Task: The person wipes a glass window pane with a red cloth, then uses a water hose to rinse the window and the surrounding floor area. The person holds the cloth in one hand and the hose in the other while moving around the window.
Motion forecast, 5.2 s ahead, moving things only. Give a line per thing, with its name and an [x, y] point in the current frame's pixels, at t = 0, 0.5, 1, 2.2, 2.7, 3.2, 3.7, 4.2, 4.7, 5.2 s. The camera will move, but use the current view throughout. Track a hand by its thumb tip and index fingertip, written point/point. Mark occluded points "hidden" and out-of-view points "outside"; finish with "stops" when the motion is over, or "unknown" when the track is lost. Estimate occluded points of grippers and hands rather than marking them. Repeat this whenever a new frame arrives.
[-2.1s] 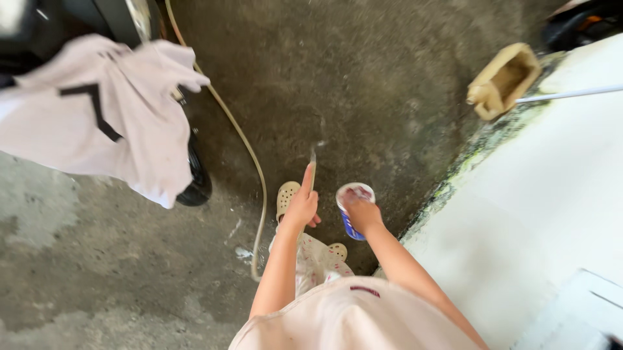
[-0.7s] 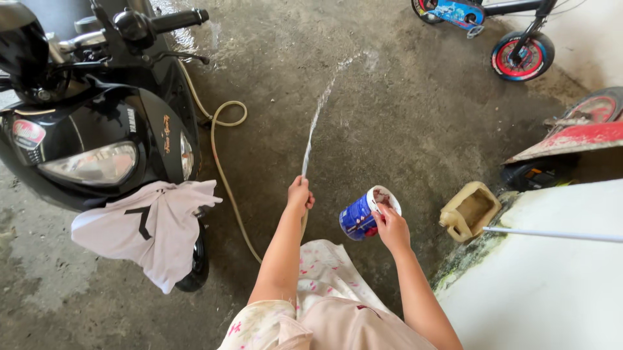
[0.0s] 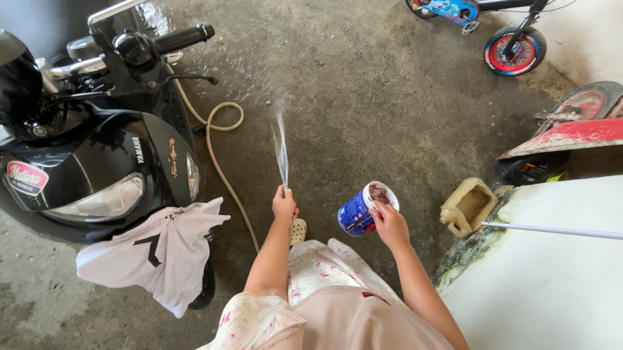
beige water hose: [286, 194] [284, 217] [298, 202] [334, 177] [266, 219] [261, 217] [257, 217] [324, 161] [334, 144] [330, 192]
blue and white plastic tub: [365, 210] [371, 195] [470, 143] hidden hidden hidden hidden hidden hidden hidden
red cloth: [370, 228] [415, 202] [461, 176] hidden [431, 143] [400, 135] [386, 135] [331, 139] [318, 139] [268, 171]
left hand: [289, 190]/[289, 185] [288, 176]/[289, 172] [315, 157]/[314, 151] [331, 134]/[326, 129] [295, 152]/[291, 149] [282, 167]/[281, 163] [283, 168]/[282, 163] [322, 127]/[308, 130] [327, 128]/[330, 139] [274, 168]/[267, 175]
right hand: [371, 210]/[375, 204] [376, 206]/[380, 201] [478, 163]/[486, 160] outside [460, 130]/[454, 128] [427, 116]/[422, 116] [408, 115]/[403, 115] [333, 123]/[333, 120] [336, 127]/[335, 125] [323, 156]/[318, 152]

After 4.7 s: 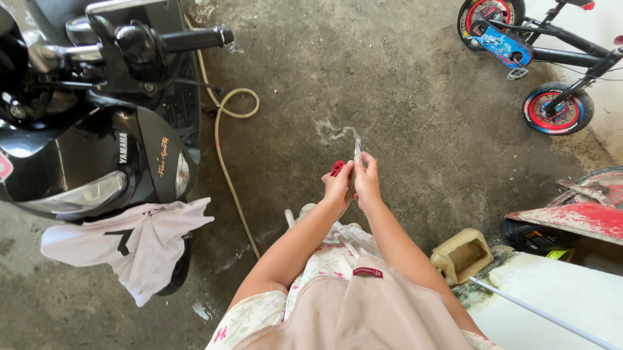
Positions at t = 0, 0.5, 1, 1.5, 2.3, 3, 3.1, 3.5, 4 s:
beige water hose: [352, 180] [334, 225] [331, 227] [329, 226] [323, 218] [330, 163] [331, 161] [341, 154] [338, 147]
red cloth: [338, 169] [278, 181] [262, 190] [261, 189] [257, 188] [278, 144] [280, 135] [274, 129] [273, 114]
left hand: [350, 162]/[350, 172] [284, 181]/[275, 184] [268, 190]/[262, 193] [266, 188]/[260, 191] [262, 187]/[258, 189] [283, 143]/[277, 144] [286, 135]/[279, 137] [278, 126]/[272, 128] [277, 112]/[271, 115]
right hand: [361, 162]/[361, 158] [339, 185]/[335, 178] [332, 188]/[330, 184] [327, 188]/[325, 183] [320, 177]/[319, 171] [324, 124]/[322, 121] [325, 123]/[323, 121] [333, 123]/[332, 123] [337, 112]/[337, 112]

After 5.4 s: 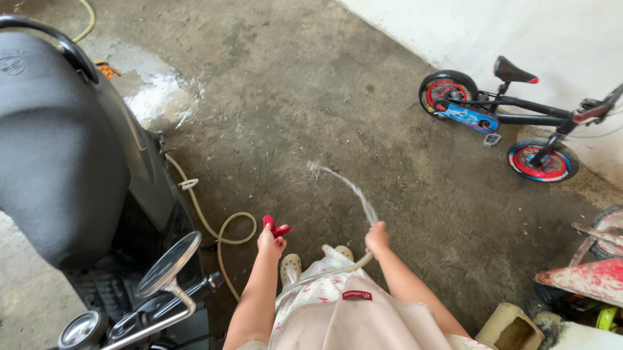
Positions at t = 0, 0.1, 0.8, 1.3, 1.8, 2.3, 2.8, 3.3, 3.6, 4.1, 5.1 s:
beige water hose: [362, 262] [370, 260] [373, 262] [337, 232] [350, 238] [352, 240] [350, 238] [350, 241] [349, 240] [346, 237] [356, 217]
red cloth: [274, 227] [273, 221] [276, 220] [269, 224] [264, 229] [261, 232] [261, 231] [261, 230] [261, 228] [260, 229] [272, 210]
left hand: [267, 219]/[275, 221] [266, 217]/[274, 220] [266, 213]/[275, 216] [260, 220]/[271, 223] [253, 225]/[267, 227] [249, 229]/[262, 230] [250, 228]/[262, 229] [250, 227]/[261, 227] [250, 226]/[261, 226] [249, 226]/[259, 226] [262, 205]/[270, 206]
right hand: [371, 225]/[374, 222] [379, 223]/[381, 221] [369, 223]/[370, 220] [329, 191]/[325, 184] [333, 207]/[331, 207] [331, 209]/[329, 210] [331, 203]/[329, 202] [332, 209]/[331, 210] [330, 205]/[329, 204] [328, 201]/[326, 200] [338, 181]/[336, 180]

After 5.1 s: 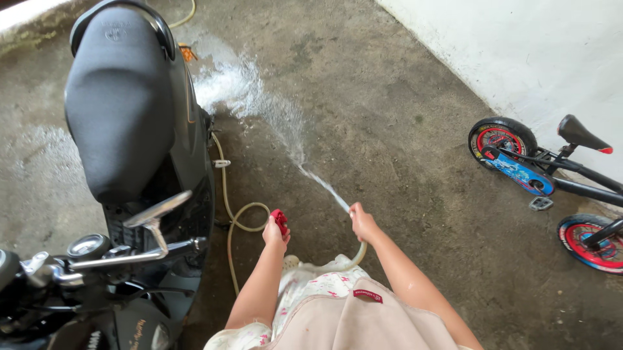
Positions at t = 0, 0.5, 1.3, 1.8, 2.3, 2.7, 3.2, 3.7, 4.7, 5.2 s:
beige water hose: [359, 257] [371, 218] [367, 130] [353, 72] [354, 68] [352, 67] [358, 86] [365, 98] [361, 93] [359, 86]
red cloth: [280, 222] [300, 188] [321, 110] [338, 53] [322, 42] [304, 73] [303, 74] [300, 74] stops
left hand: [272, 214]/[280, 216] [293, 181]/[300, 185] [316, 106]/[322, 108] [331, 41]/[335, 48] [319, 39]/[322, 44] [299, 68]/[303, 73] [294, 71]/[303, 71] [291, 71]/[301, 71] stops
right hand: [352, 213]/[351, 211] [363, 179]/[362, 179] [360, 106]/[359, 104] [341, 45]/[338, 41] [346, 44]/[345, 45] [342, 43]/[341, 44] [355, 63]/[354, 64] [364, 78]/[364, 80] [357, 71]/[357, 74] [354, 64]/[354, 66]

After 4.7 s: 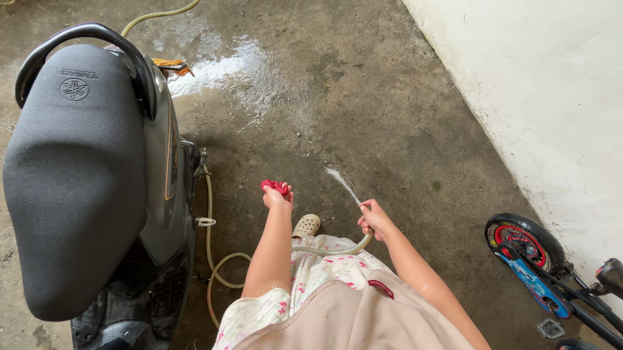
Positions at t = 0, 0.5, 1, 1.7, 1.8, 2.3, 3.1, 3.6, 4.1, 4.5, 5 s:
beige water hose: [362, 244] [360, 242] [356, 238] [354, 238] [354, 237] [350, 239] [352, 183] [348, 225] stops
red cloth: [275, 188] [274, 186] [275, 186] [275, 182] [276, 182] [275, 180] [303, 145] [322, 189] [324, 184] stops
left hand: [263, 185]/[277, 183] [262, 184]/[276, 182] [262, 183]/[277, 182] [264, 180]/[279, 179] [264, 180]/[279, 178] [262, 176]/[278, 175] [294, 135]/[307, 140] [315, 178]/[324, 182] [317, 172]/[327, 179] stops
right hand: [362, 206]/[361, 206] [358, 201]/[358, 201] [356, 194]/[354, 193] [355, 193]/[353, 191] [355, 192]/[354, 189] [349, 194]/[349, 191] [360, 99]/[358, 98] [355, 175]/[348, 165] [354, 175]/[350, 171] stops

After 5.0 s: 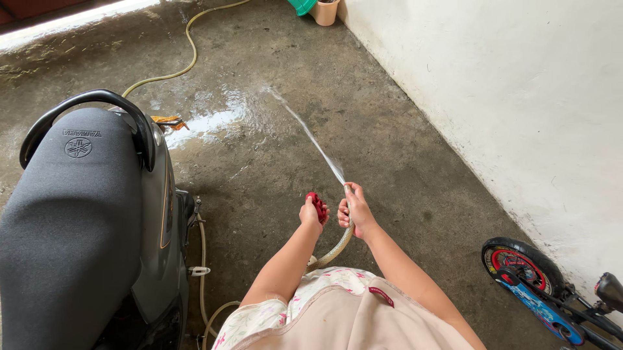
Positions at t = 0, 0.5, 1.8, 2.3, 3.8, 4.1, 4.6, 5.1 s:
beige water hose: [344, 241] [346, 239] [419, 242] [409, 224] [378, 195] [378, 193] [373, 189] [389, 179]
red cloth: [317, 206] [316, 205] [330, 200] [363, 134] [322, 155] [318, 159] [310, 151] [308, 158]
left hand: [308, 197]/[319, 202] [307, 196]/[319, 202] [323, 188]/[331, 193] [370, 130]/[364, 135] [311, 148]/[314, 150] [308, 154]/[309, 155] [300, 142]/[304, 143] [297, 150]/[301, 151]
right hand: [347, 189]/[343, 186] [349, 187]/[345, 183] [421, 185]/[415, 182] [401, 172]/[396, 167] [367, 154]/[363, 151] [368, 151]/[364, 149] [365, 146]/[361, 143] [398, 131]/[394, 127]

